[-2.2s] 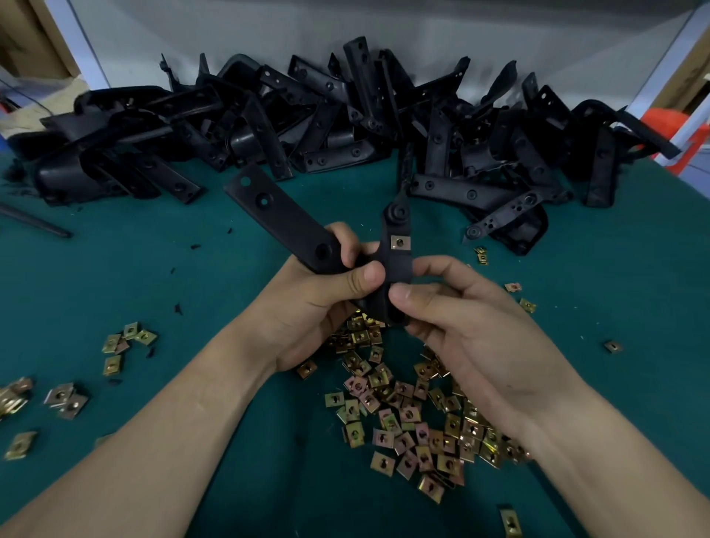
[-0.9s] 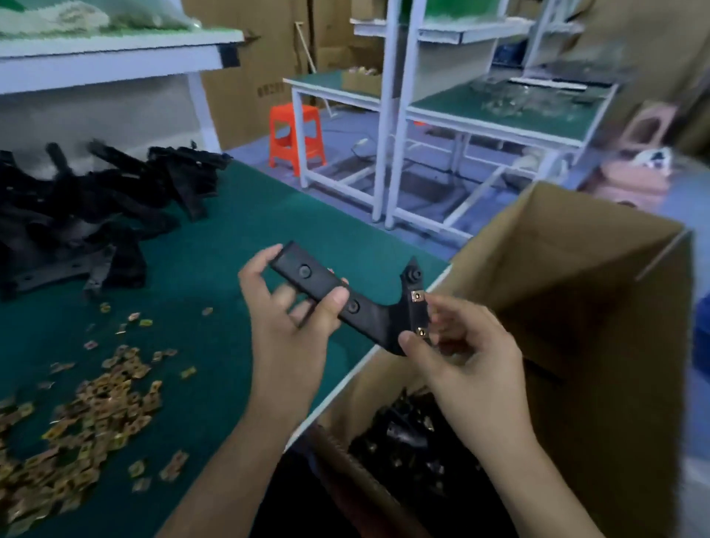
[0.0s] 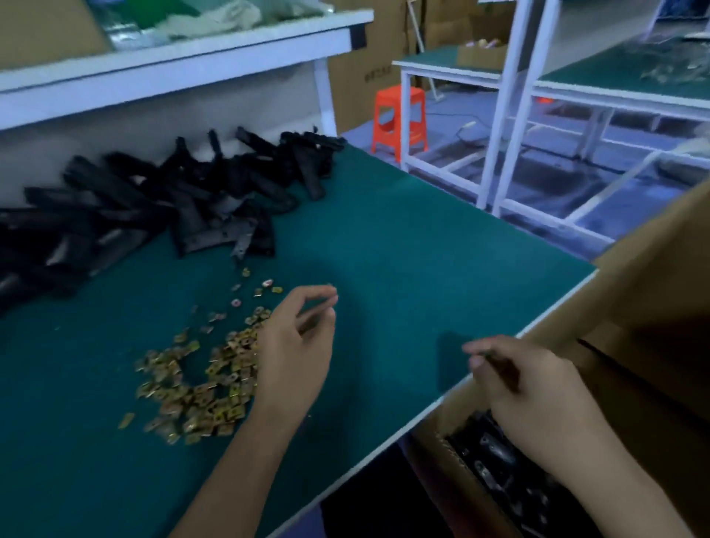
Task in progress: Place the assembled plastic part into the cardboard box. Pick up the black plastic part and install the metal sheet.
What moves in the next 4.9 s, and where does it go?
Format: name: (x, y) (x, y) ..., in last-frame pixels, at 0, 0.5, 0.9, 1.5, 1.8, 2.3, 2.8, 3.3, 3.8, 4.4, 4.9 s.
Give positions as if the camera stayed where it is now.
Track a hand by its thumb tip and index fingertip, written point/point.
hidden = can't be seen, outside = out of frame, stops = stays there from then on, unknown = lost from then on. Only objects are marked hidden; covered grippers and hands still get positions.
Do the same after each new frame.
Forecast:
black plastic bracket: (222, 235) (222, 235) (213, 233) (78, 321) (71, 335) (63, 362) (127, 355) (107, 383) (110, 386) (112, 386) (106, 380)
brass metal clip: hidden hidden hidden hidden hidden hidden (170, 302) (148, 312) (144, 314) (140, 311) (116, 315)
left hand: (329, 309)/(337, 296) (99, 346)/(98, 338) (97, 345)/(97, 337) (43, 320)/(116, 301) (121, 333)/(110, 307) (112, 331)/(94, 335) (144, 363)/(141, 305) (123, 333)/(107, 343) (133, 334)/(123, 312) (134, 335)/(125, 310) (121, 327)/(121, 311)
right hand: (473, 359)/(460, 354) (253, 271)/(256, 241) (228, 235)/(244, 230) (145, 323)/(120, 319) (171, 300)/(144, 286) (221, 312)/(203, 312) (172, 301)/(158, 298) (158, 302)/(144, 298) (147, 307)/(137, 301) (144, 309)/(139, 303) (149, 295)/(150, 298)

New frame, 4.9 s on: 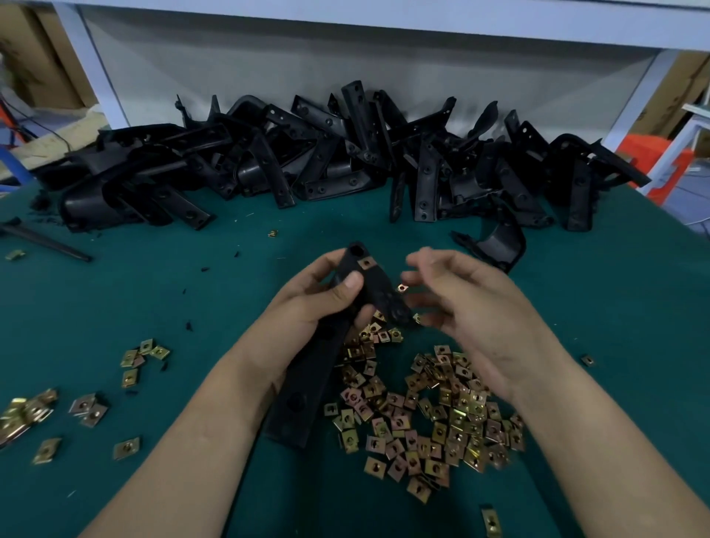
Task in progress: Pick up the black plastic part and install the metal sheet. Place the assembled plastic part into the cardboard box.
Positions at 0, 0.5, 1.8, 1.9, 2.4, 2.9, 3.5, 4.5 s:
black plastic bracket: (328, 335) (317, 315) (328, 343) (328, 340) (330, 342) (321, 324) (370, 303) outside
brass metal clip: (367, 263) (345, 249) (370, 269) (367, 264) (367, 266) (353, 254) (383, 223) hidden
brass metal clip: hidden hidden (398, 292) (402, 290) (393, 296) (378, 283) (422, 254) hidden
left hand: (367, 281)/(371, 261) (348, 261)/(349, 251) (377, 305)/(376, 262) (373, 301)/(373, 258) (378, 297)/(368, 256) (357, 278)/(355, 245) (389, 289)/(387, 231) outside
right hand: (413, 261)/(405, 262) (410, 330)/(415, 327) (407, 298)/(398, 279) (412, 296)/(403, 278) (390, 299)/(390, 287) (365, 305)/(374, 274) (413, 273)/(414, 256) unknown

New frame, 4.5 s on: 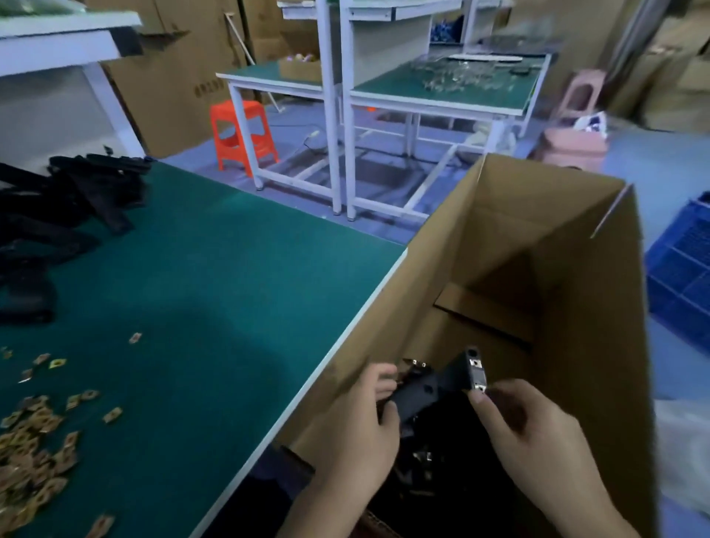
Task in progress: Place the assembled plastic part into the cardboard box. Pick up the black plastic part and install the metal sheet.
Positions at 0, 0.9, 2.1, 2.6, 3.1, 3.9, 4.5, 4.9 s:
black plastic bracket: (28, 300) (28, 300) outside outside outside outside outside outside
left hand: (389, 398)/(403, 373) outside outside outside outside outside outside outside
right hand: (471, 394)/(478, 397) (6, 353)/outside outside outside outside outside outside outside

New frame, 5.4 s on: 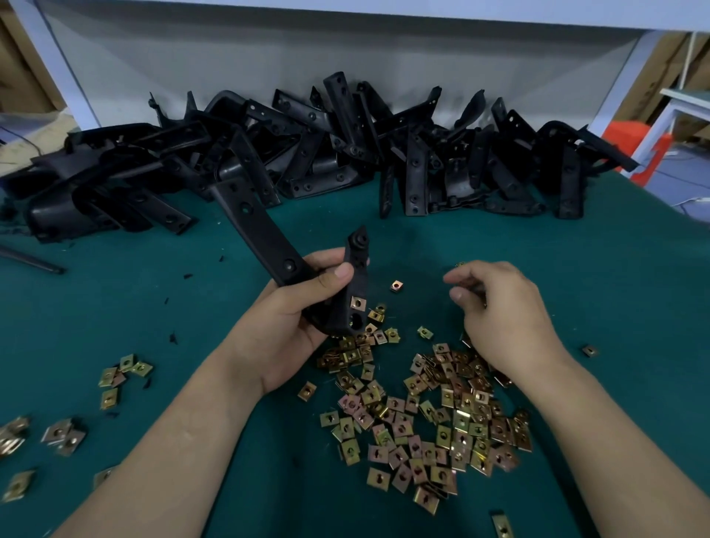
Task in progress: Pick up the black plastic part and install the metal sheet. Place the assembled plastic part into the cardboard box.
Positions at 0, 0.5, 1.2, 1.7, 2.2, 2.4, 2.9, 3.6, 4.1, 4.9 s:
black plastic bracket: (297, 277) (307, 284) (310, 288) (322, 295) (308, 278) (307, 277) (464, 313) outside outside hidden
brass metal clip: (358, 303) (372, 317) (373, 329) (381, 339) (362, 312) (367, 308) (567, 357) hidden hidden hidden
brass metal clip: hidden (402, 284) (389, 283) (388, 291) (372, 272) (372, 266) (565, 287) hidden hidden hidden
left hand: (349, 274)/(351, 254) (354, 280)/(369, 264) (361, 289)/(372, 277) (369, 301)/(367, 292) (355, 279)/(342, 271) (357, 278)/(346, 272) (447, 283)/(403, 223) outside outside (449, 358)/(485, 344)
right hand: (455, 290)/(441, 280) (412, 279)/(398, 280) (399, 292)/(386, 284) (392, 297)/(384, 275) (373, 318)/(371, 274) (375, 309)/(367, 274) (567, 339)/(563, 286) unknown

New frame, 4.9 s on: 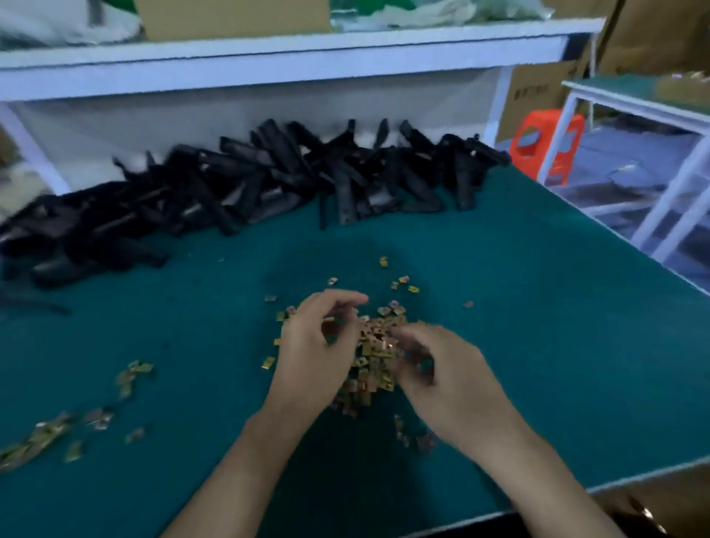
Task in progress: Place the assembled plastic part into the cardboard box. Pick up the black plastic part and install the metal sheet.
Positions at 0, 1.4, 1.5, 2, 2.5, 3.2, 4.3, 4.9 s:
black plastic bracket: hidden (327, 212) (331, 228) (355, 208) (243, 289) (280, 312) (295, 334) (296, 339)
black plastic bracket: (323, 211) (293, 221) (287, 225) (295, 231) stops
left hand: (351, 319)/(367, 305) (254, 290)/(263, 287) (254, 289)/(264, 287) (263, 284)/(264, 275) (227, 258)/(252, 264) (266, 269)/(276, 276) (305, 302)/(315, 302) (311, 308)/(318, 305)
right hand: (393, 361)/(382, 336) (339, 244)/(339, 207) (339, 255)/(340, 219) (379, 254)/(362, 248) (298, 316)/(286, 330) (342, 320)/(329, 320) (337, 289)/(322, 276) (333, 291)/(326, 286)

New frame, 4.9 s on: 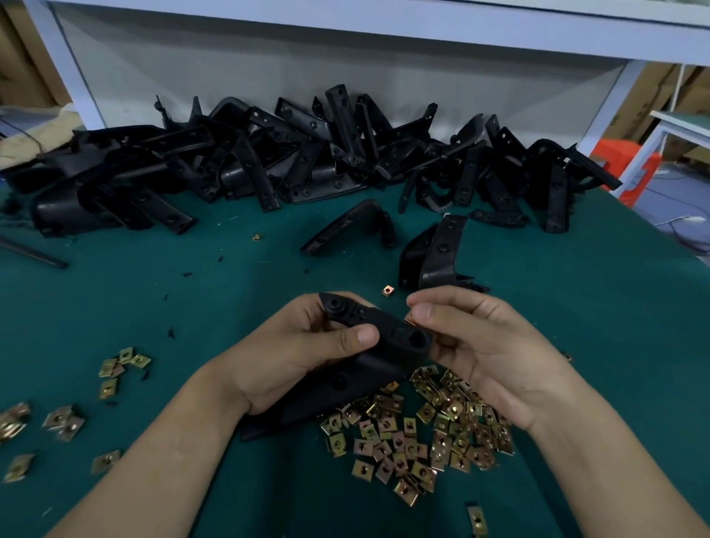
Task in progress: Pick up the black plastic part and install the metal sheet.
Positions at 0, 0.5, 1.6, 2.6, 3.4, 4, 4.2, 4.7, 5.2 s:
black plastic bracket: (351, 371) (350, 376) (349, 360) (356, 378) (356, 399) (357, 420) (358, 422) (356, 367) (457, 309)
brass metal clip: (410, 318) (414, 328) (393, 314) (402, 341) (416, 375) (425, 408) (425, 410) (406, 322) (532, 265)
brass metal clip: hidden hidden hidden (423, 325) (388, 330) (389, 364) (383, 375) (365, 309) (477, 240)
left hand: (379, 332)/(388, 329) (380, 341)/(389, 336) (363, 321)/(374, 313) (360, 338)/(364, 331) (373, 367)/(365, 350) (380, 389)/(355, 366) (381, 390)/(361, 365) (368, 321)/(371, 304) (395, 336)/(394, 306)
right hand: (420, 316)/(405, 304) (411, 314)/(406, 333) (445, 279)/(398, 320) (433, 339)/(417, 322) (404, 338)/(380, 325) (389, 354)/(397, 373) (383, 362)/(402, 386) (394, 358)/(388, 315) (506, 291)/(525, 257)

